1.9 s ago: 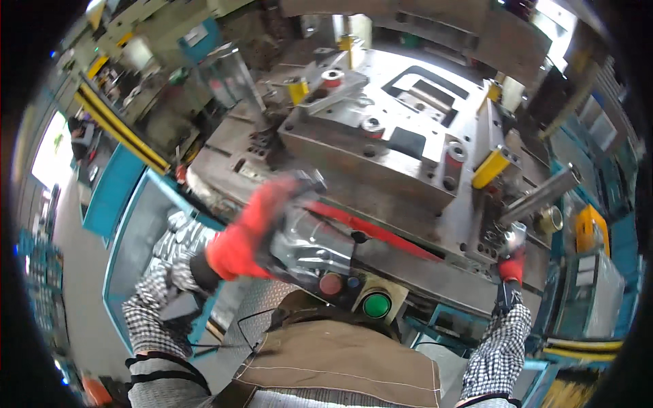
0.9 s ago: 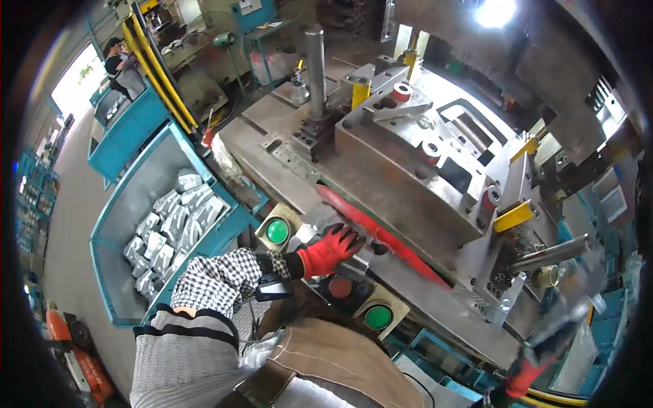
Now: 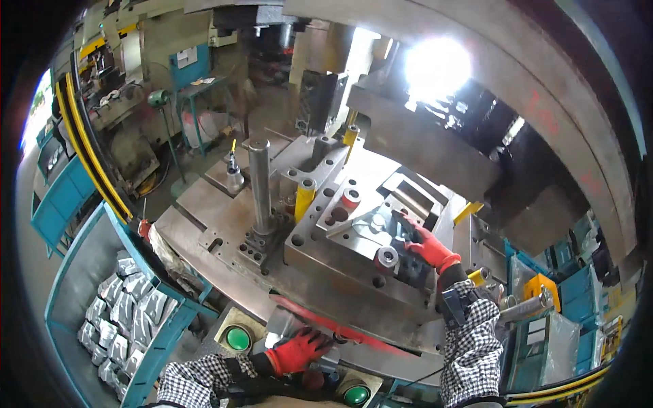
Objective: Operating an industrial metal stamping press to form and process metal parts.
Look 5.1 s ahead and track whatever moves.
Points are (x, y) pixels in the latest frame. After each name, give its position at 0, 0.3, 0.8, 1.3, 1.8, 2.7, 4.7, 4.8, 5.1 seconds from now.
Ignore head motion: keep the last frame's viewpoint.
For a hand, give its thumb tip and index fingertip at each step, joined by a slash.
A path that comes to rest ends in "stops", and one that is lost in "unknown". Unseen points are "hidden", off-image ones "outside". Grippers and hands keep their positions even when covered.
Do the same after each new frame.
stamped silver metal bracket: (386, 233) (374, 232) (374, 232) (374, 232) (375, 232) (377, 232) (309, 340) (309, 340) (304, 339)
stamped silver metal bracket: (471, 339) (471, 339) (471, 339) (471, 339) (471, 339) (471, 339) (436, 290) (426, 276) (385, 228)
left hand: (308, 363)/(330, 342) (282, 347)/(291, 315) (223, 333)/(220, 324) (233, 330)/(225, 316) (233, 330)/(226, 318) (389, 257)/(412, 225) (302, 359)/(324, 335) stops
right hand: (400, 250)/(400, 219) (413, 294)/(420, 273) (347, 399)/(365, 381) (347, 397)/(367, 383) (347, 397)/(370, 382) (359, 406)/(374, 398) (438, 330)/(472, 270) (432, 312)/(458, 254) (408, 254)/(404, 209)

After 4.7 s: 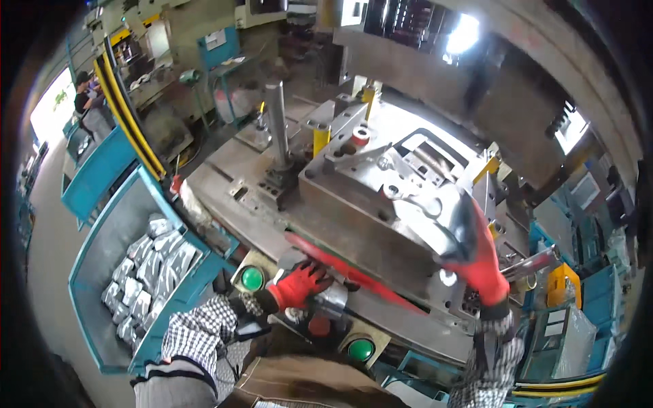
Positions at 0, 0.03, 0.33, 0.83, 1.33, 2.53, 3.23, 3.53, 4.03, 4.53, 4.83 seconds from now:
stamped silver metal bracket: (434, 219) (426, 206) (395, 170) (388, 179) (388, 179) (388, 179) (388, 179) (401, 188) (418, 181) (307, 295) (309, 280)
stamped silver metal bracket: hidden hidden hidden hidden (485, 309) (485, 309) (485, 309) (485, 309) (485, 309) (487, 295) (505, 303)
left hand: (307, 303)/(331, 279) (307, 304)/(330, 279) (308, 305)/(331, 280) (297, 296)/(316, 265) (237, 280)/(232, 271) (246, 276)/(240, 269) (373, 215)/(410, 180) (407, 204)/(429, 182) (406, 221)/(449, 159) (323, 314)/(347, 303) (332, 301)/(348, 289)
right hand: (438, 270)/(474, 204) (434, 251)/(460, 187) (416, 196)/(414, 153) (417, 210)/(426, 189) (358, 358)/(375, 342) (361, 350)/(378, 335) (363, 351)/(379, 337) (375, 382)/(387, 376) (466, 347)/(485, 345) (476, 308)/(495, 297) (497, 319)/(516, 309)

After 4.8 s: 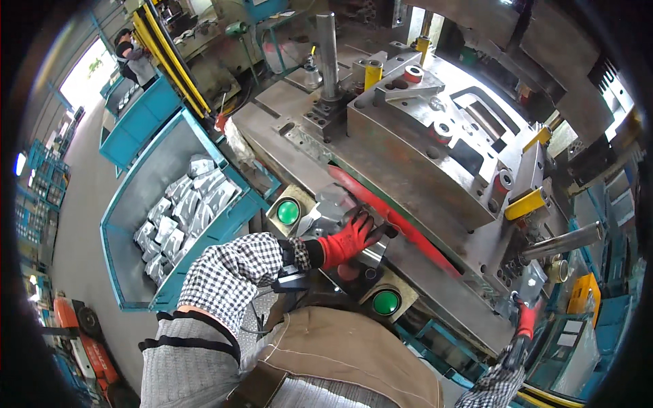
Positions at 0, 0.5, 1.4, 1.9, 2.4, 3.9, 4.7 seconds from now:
stamped silver metal bracket: (342, 219) (340, 220) (349, 232) (352, 230) (347, 232) (339, 228) (339, 228)
stamped silver metal bracket: (531, 283) (581, 315) (474, 127) (441, 120) (438, 120) (438, 120) (443, 124)
left hand: (362, 244)/(380, 232) (354, 243)/(374, 230) (338, 244)/(367, 220) (339, 239)/(363, 217) (335, 242)/(361, 218) (275, 215)/(271, 201) (275, 212)/(277, 209)
right hand: (519, 299)/(538, 293) (540, 344)/(566, 338) (483, 168)/(499, 120) (460, 137)/(462, 112) (425, 263)/(426, 242) (376, 305)/(398, 289) (377, 307)/(399, 288)

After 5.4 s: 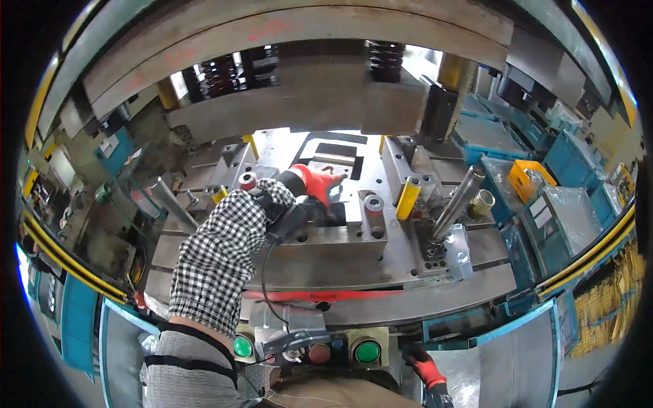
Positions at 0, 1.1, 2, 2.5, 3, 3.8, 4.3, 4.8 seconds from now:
stamped silver metal bracket: (306, 196) (285, 329) (275, 321) (281, 322) (282, 318) (288, 326) stops
stamped silver metal bracket: (458, 252) (451, 236) (449, 235) (300, 181) (297, 194) (293, 200) stops
left hand: (322, 213)/(339, 177) (318, 350)/(315, 315) (311, 327)/(315, 311) (324, 348)/(328, 311) (298, 340)/(302, 311) (233, 330)/(215, 313) (238, 351)/(233, 344) (240, 351)/(236, 345)
right hand: (403, 358)/(408, 345) (446, 252)/(458, 235) (437, 264)/(475, 219) (331, 205)/(324, 158) (323, 195)/(316, 172) (406, 347)/(407, 337) (368, 351)/(377, 327) (367, 350)/(380, 326)

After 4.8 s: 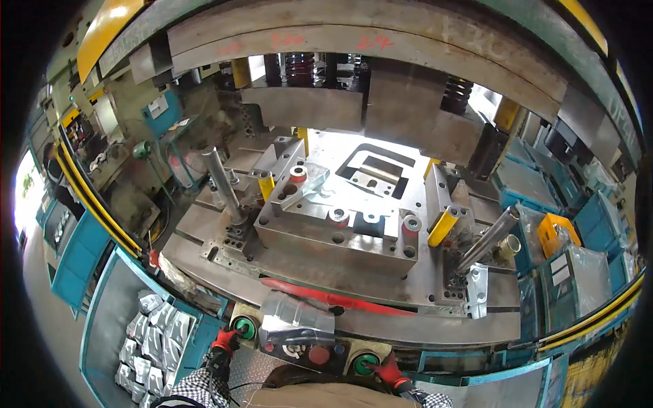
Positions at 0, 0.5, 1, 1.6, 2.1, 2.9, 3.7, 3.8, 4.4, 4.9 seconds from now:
stamped silver metal bracket: (339, 200) (339, 200) (339, 200) (339, 200) (352, 201) (291, 312) (291, 311) (292, 311) (299, 317) (307, 320)
stamped silver metal bracket: (476, 291) (476, 291) (476, 291) (476, 291) (476, 291) (478, 276) (506, 312) (511, 321) (361, 195) (350, 204)
left hand: (240, 333)/(238, 326) (240, 327)/(239, 322) (239, 325)/(238, 322) (280, 266)/(288, 229) (359, 220)/(379, 196) (289, 345)/(307, 301) (309, 343)/(327, 309) (312, 342)/(330, 311) (313, 339)/(333, 315) (317, 345)/(337, 319)
right hand: (365, 364)/(383, 344) (364, 365)/(378, 345) (364, 365)/(376, 345) (366, 363)/(379, 343) (414, 391)/(423, 381) (469, 292)/(488, 277) (517, 316)/(514, 313) (522, 334)/(521, 326) (388, 197)/(386, 186) (369, 206)/(362, 185)

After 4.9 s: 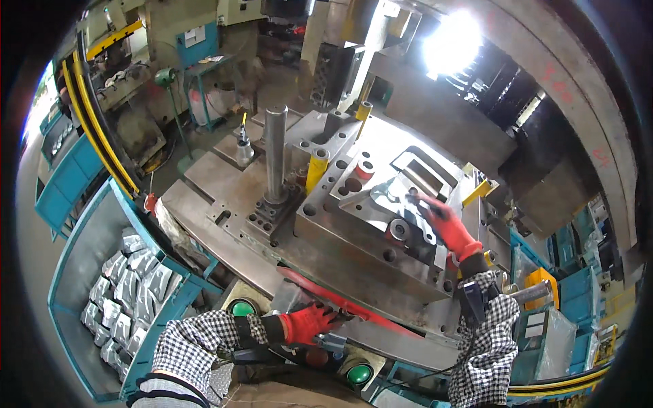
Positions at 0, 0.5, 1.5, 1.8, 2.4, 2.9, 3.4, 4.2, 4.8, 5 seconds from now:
stamped silver metal bracket: (396, 207) (380, 201) (387, 201) (387, 201) (387, 201) (387, 201) (387, 201) (387, 201) (387, 201) (383, 204)
left hand: (312, 342)/(340, 320) (316, 342)/(345, 319) (269, 332)/(258, 293) (271, 326)/(263, 293) (234, 315)/(219, 286) (225, 307)/(223, 305) (225, 304)/(224, 298) (228, 306)/(226, 300) (373, 225)/(401, 192) (399, 223)/(424, 197)
right hand: (412, 215)/(410, 192) (383, 199)/(398, 174) (323, 337)/(332, 336) (325, 337)/(340, 336) (397, 366)/(411, 353) (357, 374)/(366, 359) (351, 371)/(361, 357) (351, 373)/(362, 357) (357, 374)/(368, 361) (364, 387)/(372, 382)

